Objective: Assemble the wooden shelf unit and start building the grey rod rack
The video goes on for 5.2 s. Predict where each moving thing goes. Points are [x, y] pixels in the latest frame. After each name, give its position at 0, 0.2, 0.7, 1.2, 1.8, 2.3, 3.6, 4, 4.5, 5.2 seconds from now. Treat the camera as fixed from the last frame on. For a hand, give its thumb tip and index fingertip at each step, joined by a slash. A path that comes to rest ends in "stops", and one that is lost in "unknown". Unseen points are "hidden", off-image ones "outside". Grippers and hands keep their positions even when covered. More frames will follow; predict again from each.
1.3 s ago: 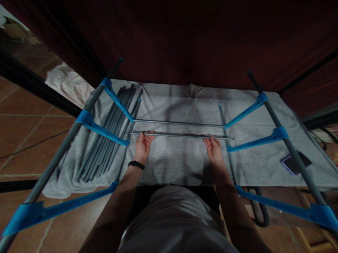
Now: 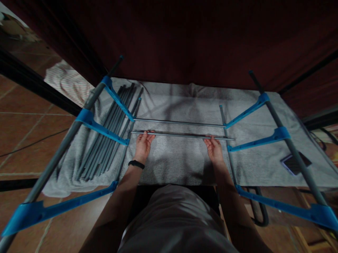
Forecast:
left hand: [147, 131]/[146, 135] [145, 130]/[146, 133] [143, 129]/[146, 133] [139, 130]/[146, 132] [145, 130]/[147, 134] [148, 131]/[147, 135] stops

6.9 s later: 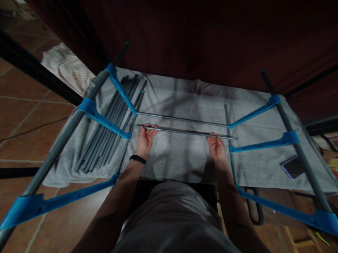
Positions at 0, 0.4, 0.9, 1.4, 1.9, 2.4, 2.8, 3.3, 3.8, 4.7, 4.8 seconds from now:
grey metal rod: [185, 131] [185, 131] [186, 131] [184, 132] [184, 131] [182, 131] [181, 132] [181, 131] [176, 130] [173, 125] [172, 124]
left hand: [141, 124]/[148, 126] [144, 124]/[149, 127] [150, 125]/[148, 130] [147, 125]/[148, 128] [152, 126]/[150, 130] [150, 126]/[149, 129] [150, 125]/[148, 130] [156, 126]/[153, 131] [148, 123]/[146, 129] [170, 122]/[168, 124] [171, 121]/[168, 123]

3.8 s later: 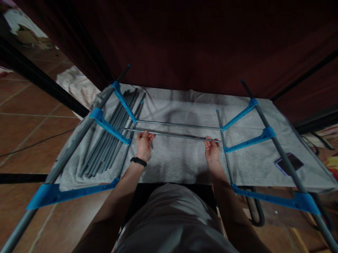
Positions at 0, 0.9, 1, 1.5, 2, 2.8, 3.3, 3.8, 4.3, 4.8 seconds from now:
grey metal rod: [172, 134] [169, 130] [168, 129] [166, 125] [162, 125] [153, 119] [144, 116] [142, 114] [140, 108] [141, 112]
left hand: [147, 129]/[145, 134] [166, 126]/[164, 129] [166, 126]/[164, 128] [169, 123]/[166, 124] [171, 125]/[169, 125] [166, 120]/[163, 120] [175, 125]/[171, 124] [174, 126]/[170, 124] [179, 127]/[175, 124] [184, 134]/[181, 127]
right hand: [211, 140]/[215, 140] [211, 140]/[213, 140] [211, 140]/[213, 140] [212, 141]/[214, 142] [210, 140]/[211, 142] [207, 140]/[207, 138] [200, 141]/[199, 139] [196, 143]/[197, 140] [194, 145]/[195, 142] [193, 145]/[191, 143]

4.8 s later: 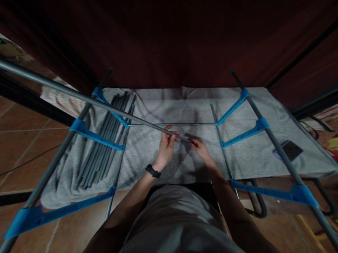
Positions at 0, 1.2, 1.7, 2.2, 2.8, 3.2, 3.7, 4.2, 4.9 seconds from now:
grey metal rod: [129, 117] [158, 89] [172, 97] [177, 122] [178, 136] [175, 143] [175, 146] [178, 145] [179, 141]
left hand: [175, 135]/[172, 127] [159, 131]/[159, 124] [156, 134]/[157, 131] [161, 143]/[163, 140] [162, 149]/[165, 145] [161, 153]/[165, 149] [160, 155]/[163, 151] [159, 153]/[161, 150] [148, 150]/[149, 148]
right hand: [189, 143]/[187, 142] [190, 143]/[188, 142] [190, 143]/[188, 143] [192, 142]/[190, 141] [193, 140]/[191, 140] [194, 139]/[191, 139] [195, 139]/[194, 139] [204, 136]/[204, 136] [204, 135]/[206, 137]

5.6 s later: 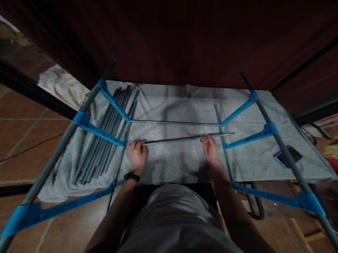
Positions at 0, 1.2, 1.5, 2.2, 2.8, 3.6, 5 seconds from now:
grey metal rod: [182, 139] [181, 139] [181, 139] [176, 140] [175, 141] [173, 142] [167, 142]
left hand: [143, 146]/[145, 143] [146, 147]/[148, 145] [146, 147]/[149, 145] [143, 146]/[146, 143] [150, 147]/[151, 142] [153, 149]/[158, 142] [153, 148]/[157, 142]

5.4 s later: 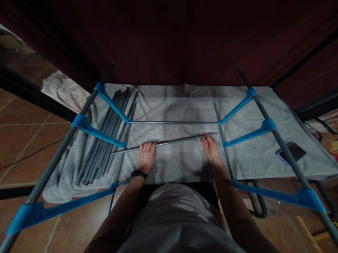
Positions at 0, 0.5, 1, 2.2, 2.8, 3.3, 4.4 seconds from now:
grey metal rod: [165, 143] [164, 143] [163, 143] [160, 144] [156, 145] stops

